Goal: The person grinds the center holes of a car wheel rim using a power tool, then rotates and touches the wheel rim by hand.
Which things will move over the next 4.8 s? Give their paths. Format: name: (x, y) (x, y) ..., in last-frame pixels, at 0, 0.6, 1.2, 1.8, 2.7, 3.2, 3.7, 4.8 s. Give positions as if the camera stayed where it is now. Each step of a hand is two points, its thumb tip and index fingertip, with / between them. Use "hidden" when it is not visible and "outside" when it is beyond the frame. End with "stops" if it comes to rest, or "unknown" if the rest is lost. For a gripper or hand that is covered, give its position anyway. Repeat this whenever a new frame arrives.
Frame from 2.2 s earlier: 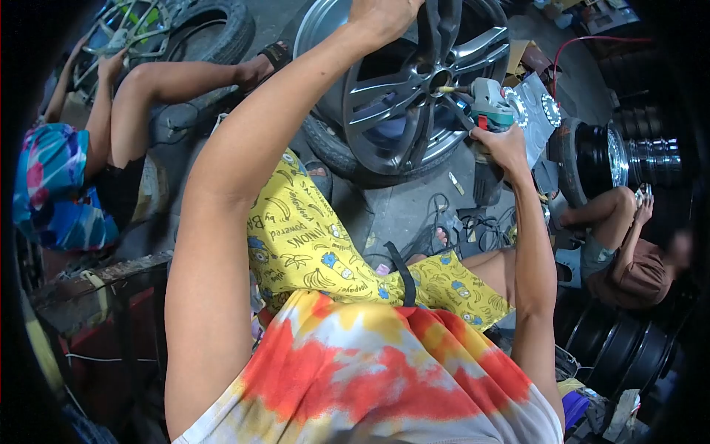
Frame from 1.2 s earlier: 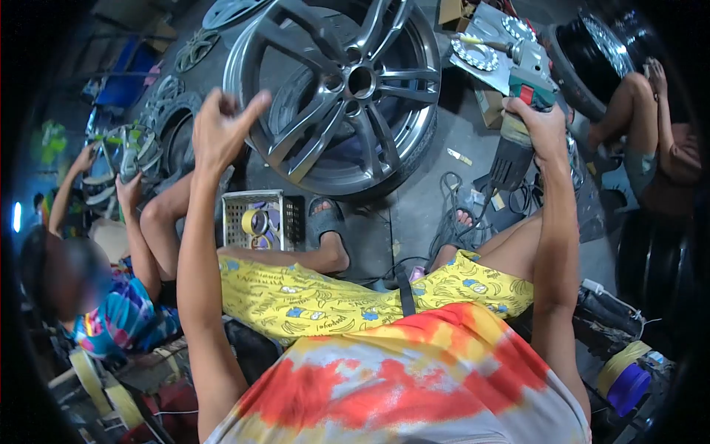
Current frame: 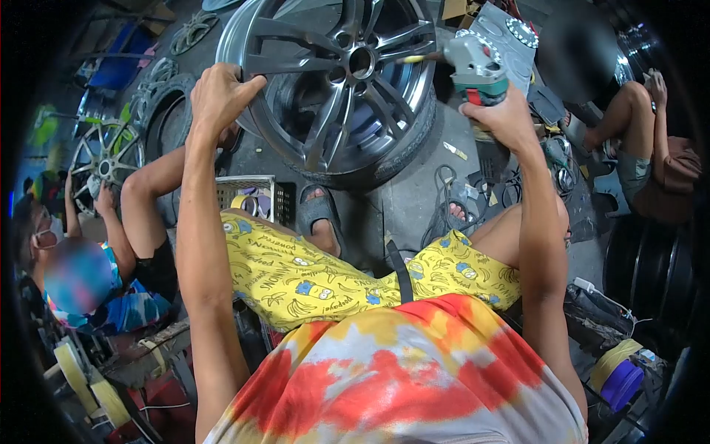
green and silver power grinder: (484, 94) (424, 81) (422, 77) (417, 81) (412, 86) stops
left hand: (260, 75)/(238, 90) (276, 65)/(247, 84) (438, 103)/(414, 116) (439, 84)/(430, 80) (432, 93)/(423, 90) (433, 92)/(422, 92) (434, 94)/(419, 95) (430, 89)/(424, 91)
right hand: (466, 103)/(480, 84) (408, 96)/(431, 68) (407, 97)/(432, 69) (407, 94)/(427, 75) (401, 105)/(421, 76) (399, 101)/(422, 75) (400, 107)/(417, 81) (402, 98)/(427, 74)

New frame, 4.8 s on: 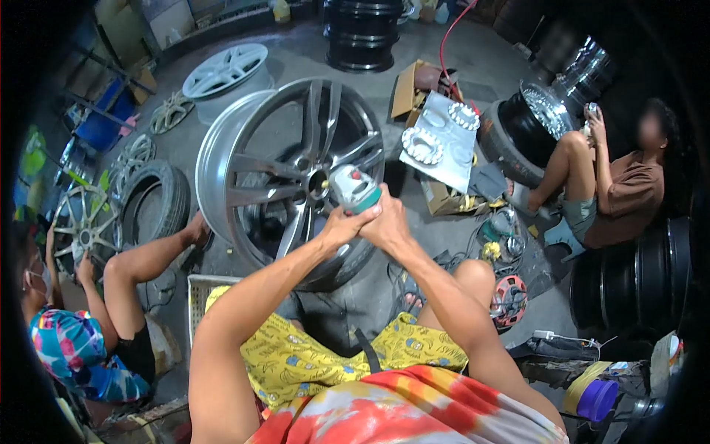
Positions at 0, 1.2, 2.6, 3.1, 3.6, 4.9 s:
right hand: (356, 214)/(375, 190) (360, 210)/(381, 185) (356, 214)/(372, 195) (356, 219)/(369, 196) (356, 220)/(361, 202) (357, 217)/(368, 196)

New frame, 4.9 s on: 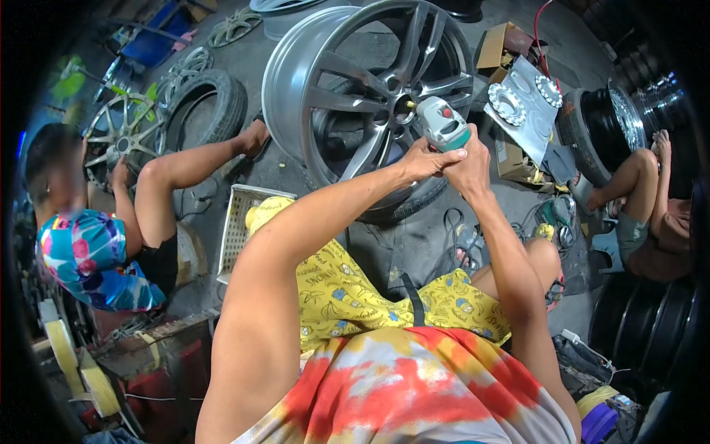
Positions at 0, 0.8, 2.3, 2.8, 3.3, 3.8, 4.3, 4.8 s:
green and silver power grinder: (450, 137) (454, 139) (456, 122) (455, 137) (451, 138) (451, 134) (455, 133) (449, 113)
left hand: (464, 152)/(454, 144) (470, 149)/(455, 141) (472, 127)/(463, 134) (472, 150)/(458, 136) (466, 153)/(454, 142) (467, 149)/(457, 140) (473, 143)/(456, 141) (466, 120)/(463, 134)
right hand: (444, 152)/(461, 134) (441, 152)/(460, 132) (447, 134)/(471, 110) (446, 149)/(465, 122) (441, 155)/(460, 124) (441, 148)/(461, 120) (450, 145)/(468, 121) (451, 127)/(469, 106)

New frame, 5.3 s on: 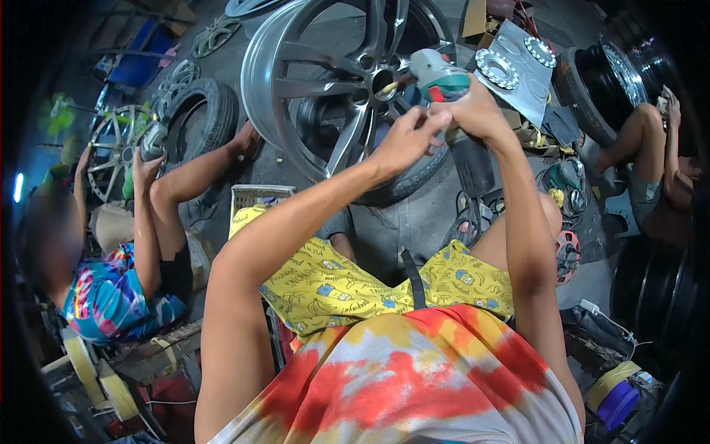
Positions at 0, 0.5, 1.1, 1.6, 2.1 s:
dark gray twin-spoke alloy wheel rim: (358, 85) (367, 80) (405, 73) (384, 83) (393, 104)
green and silver power grinder: (450, 95) (557, 105) (579, 103) (581, 104) (596, 122)
left hand: (448, 111)/(440, 118) (414, 118)/(398, 100) (434, 1)/outside outside (422, 12)/(381, 0)
right hand: (434, 104)/(458, 80) (541, 98)/(556, 89) (567, 92)/(578, 92) (569, 95)/(590, 101) (589, 105)/(590, 103)

